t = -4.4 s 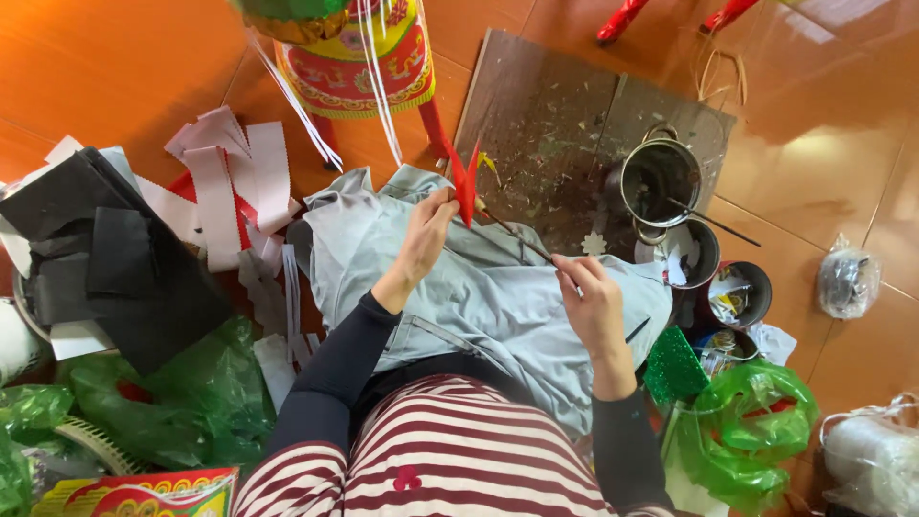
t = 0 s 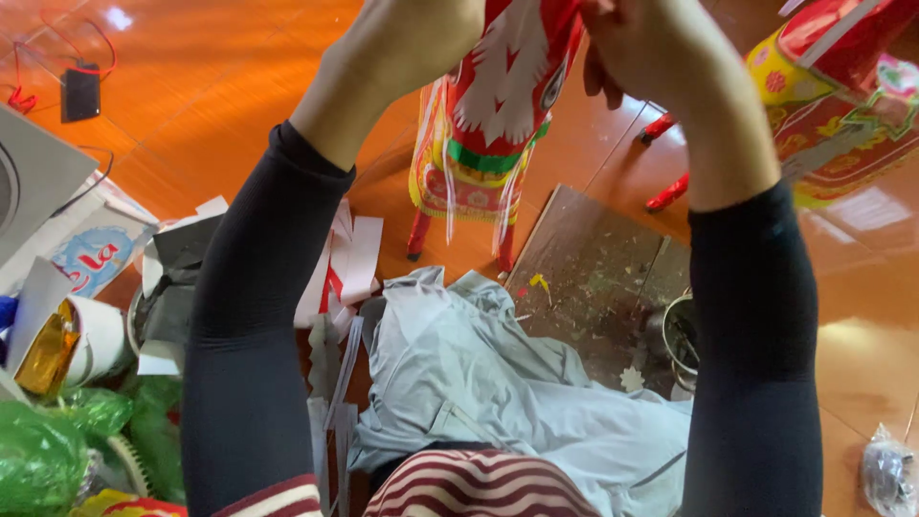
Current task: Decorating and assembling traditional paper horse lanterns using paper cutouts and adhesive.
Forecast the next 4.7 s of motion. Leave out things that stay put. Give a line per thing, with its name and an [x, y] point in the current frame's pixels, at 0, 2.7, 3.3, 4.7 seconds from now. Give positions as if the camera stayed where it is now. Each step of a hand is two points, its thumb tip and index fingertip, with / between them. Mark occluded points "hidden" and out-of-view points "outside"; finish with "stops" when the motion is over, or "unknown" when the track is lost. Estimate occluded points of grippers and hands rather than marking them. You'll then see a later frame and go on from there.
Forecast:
left hand: [467, 6]/[467, 13] [292, 29]/outside [482, 320]/[488, 314] [498, 384]/[500, 379]
right hand: [589, 18]/[581, 28] [640, 173]/[646, 177] [704, 444]/[701, 452] [629, 432]/[631, 424]

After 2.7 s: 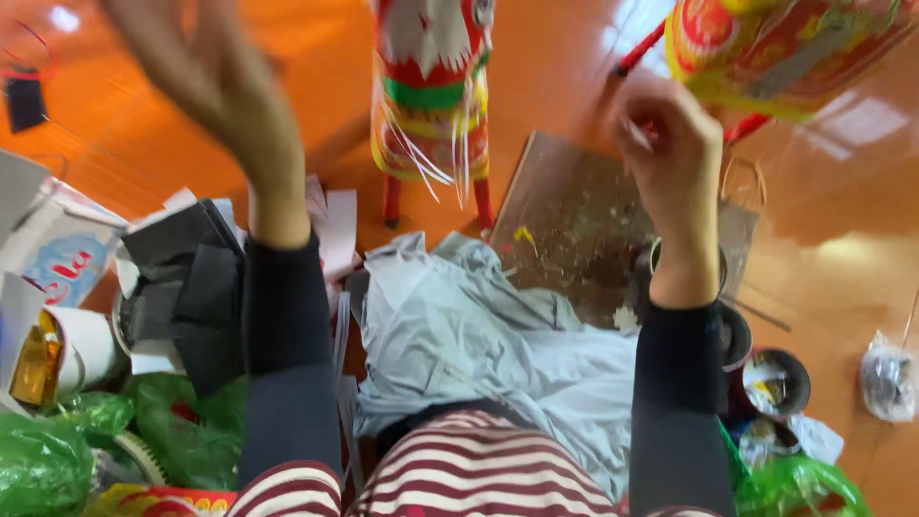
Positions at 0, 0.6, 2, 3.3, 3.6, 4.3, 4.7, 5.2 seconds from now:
yellow paper flower cutout: hidden hidden [630, 347] [609, 328] [506, 290] [501, 279] [501, 272] [491, 278]
left hand: outside [478, 290]/[483, 283] [501, 352]/[504, 346] [528, 330]/[534, 311] [500, 278]/[517, 280] [480, 295]/[496, 294] [485, 289]/[494, 280] [476, 286]/[480, 283]
right hand: [620, 116]/[627, 120] [715, 389]/[713, 397] [640, 383]/[642, 375] [637, 339]/[641, 337] [539, 305]/[548, 288] [487, 298]/[491, 297] [485, 296]/[494, 282] [481, 301]/[493, 285]

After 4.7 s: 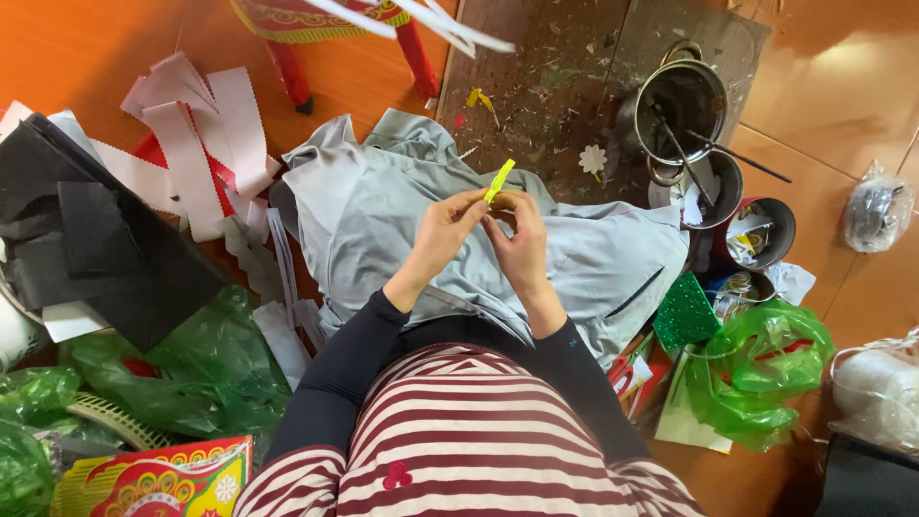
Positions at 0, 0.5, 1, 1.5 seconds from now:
yellow paper flower cutout: [498, 182] [488, 191] [471, 195] [430, 181]
yellow paper flower cutout: hidden [498, 188] [484, 202] [495, 135]
left hand: [483, 207]/[492, 193] [472, 203]/[475, 198] [467, 208]/[470, 206] [416, 178]/[418, 173]
right hand: [484, 215]/[492, 198] [480, 220]/[492, 202] [495, 203]/[485, 195] [535, 158]/[548, 149]

